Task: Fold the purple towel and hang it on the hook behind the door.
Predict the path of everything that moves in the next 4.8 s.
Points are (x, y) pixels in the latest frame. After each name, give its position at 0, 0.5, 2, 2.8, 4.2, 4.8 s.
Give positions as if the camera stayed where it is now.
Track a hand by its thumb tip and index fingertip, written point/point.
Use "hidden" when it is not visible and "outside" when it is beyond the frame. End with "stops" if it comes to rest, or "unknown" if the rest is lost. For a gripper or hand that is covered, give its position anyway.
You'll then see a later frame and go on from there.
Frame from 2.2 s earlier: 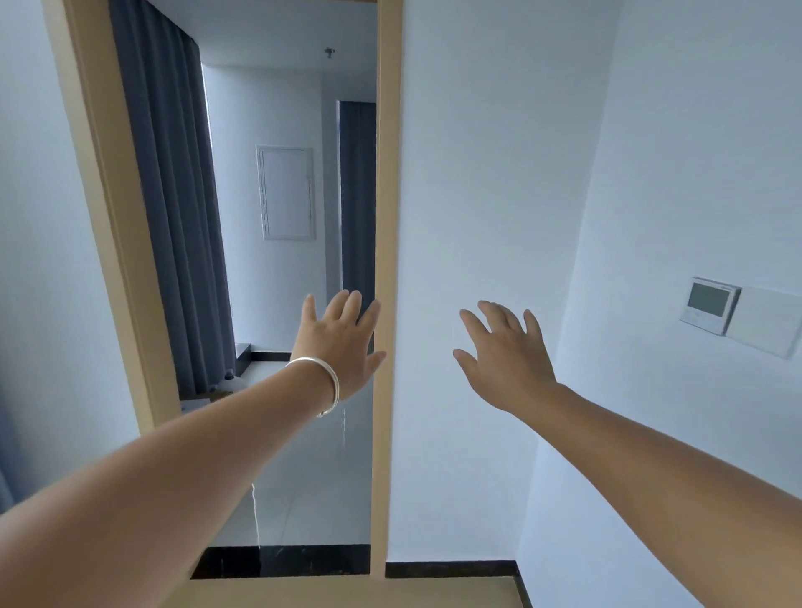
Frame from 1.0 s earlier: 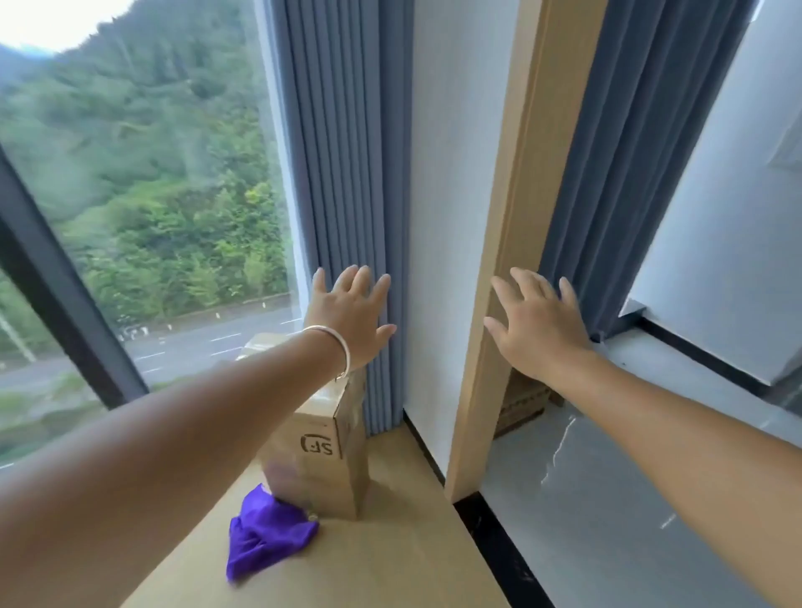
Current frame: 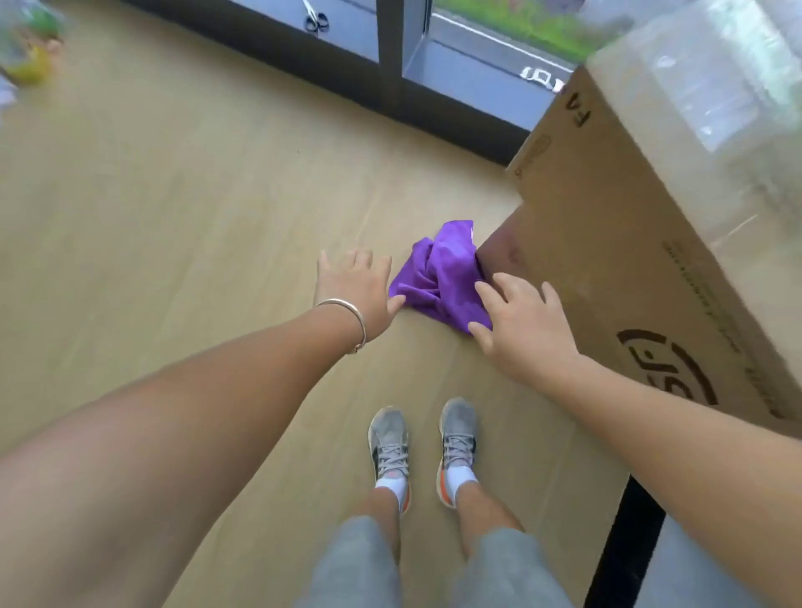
purple towel: (445, 278) (445, 278) (165, 303) (231, 469) (227, 512) (143, 524)
left hand: (400, 291)/(383, 254) (409, 279)/(405, 271) (193, 320)/(169, 329) (193, 504)/(177, 511) (177, 578)/(164, 584) outside
right hand: (472, 320)/(482, 278) (443, 285)/(450, 267) (247, 291)/(248, 268) (202, 489)/(200, 476) (264, 499)/(266, 502) (171, 399)/(181, 391)

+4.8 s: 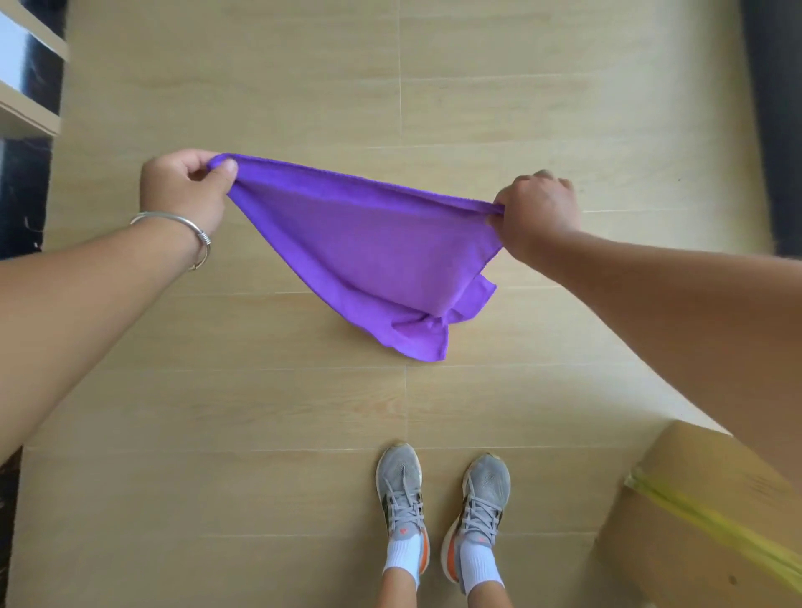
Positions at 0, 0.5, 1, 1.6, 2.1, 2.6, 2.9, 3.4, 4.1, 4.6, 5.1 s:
purple towel: (382, 244) outside (389, 193) (423, 352) (426, 355) (423, 341) (422, 336) (419, 310) (419, 310) (419, 310) (418, 303)
left hand: (232, 159)/(237, 168) outside (221, 233)/(212, 219) (324, 460)/(329, 456) (341, 382)/(344, 380) (344, 296)/(345, 298) (345, 275)/(345, 280) (393, 321)/(389, 290) (395, 343)/(400, 311) (377, 383)/(388, 361) (376, 363)/(380, 349)
right hand: (501, 206)/(501, 210) outside (574, 205)/(567, 207) (552, 439)/(536, 435) (514, 372)/(513, 374) (497, 284)/(496, 286) (484, 260)/(484, 261) (451, 302)/(451, 281) (440, 324)/(439, 295) (466, 377)/(455, 348) (474, 362)/(471, 344)

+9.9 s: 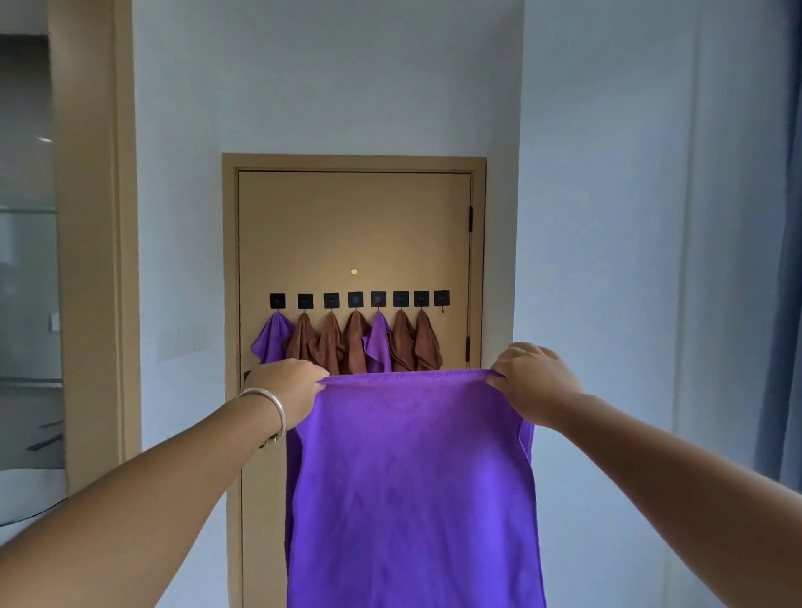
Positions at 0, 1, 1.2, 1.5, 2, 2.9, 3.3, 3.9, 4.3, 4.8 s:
purple towel: (414, 491) (424, 380) (426, 368) (431, 351) (444, 341) (441, 345) (447, 346) (448, 350) (440, 345) (440, 345)
left hand: (321, 372)/(317, 394) (377, 327)/(380, 335) (385, 321)/(388, 328) (392, 316)/(397, 322) (411, 309)/(419, 310) (424, 319)/(430, 319) (437, 336)/(444, 323) (435, 354)/(439, 349) (416, 336)/(417, 338) (389, 351)/(389, 348)
right hand: (487, 371)/(493, 377) (468, 324)/(472, 330) (468, 317)/(472, 322) (469, 311)/(473, 314) (476, 299)/(471, 299) (459, 312)/(455, 308) (453, 328)/(450, 324) (457, 329)/(452, 330) (434, 315)/(429, 314) (409, 341)/(411, 342)

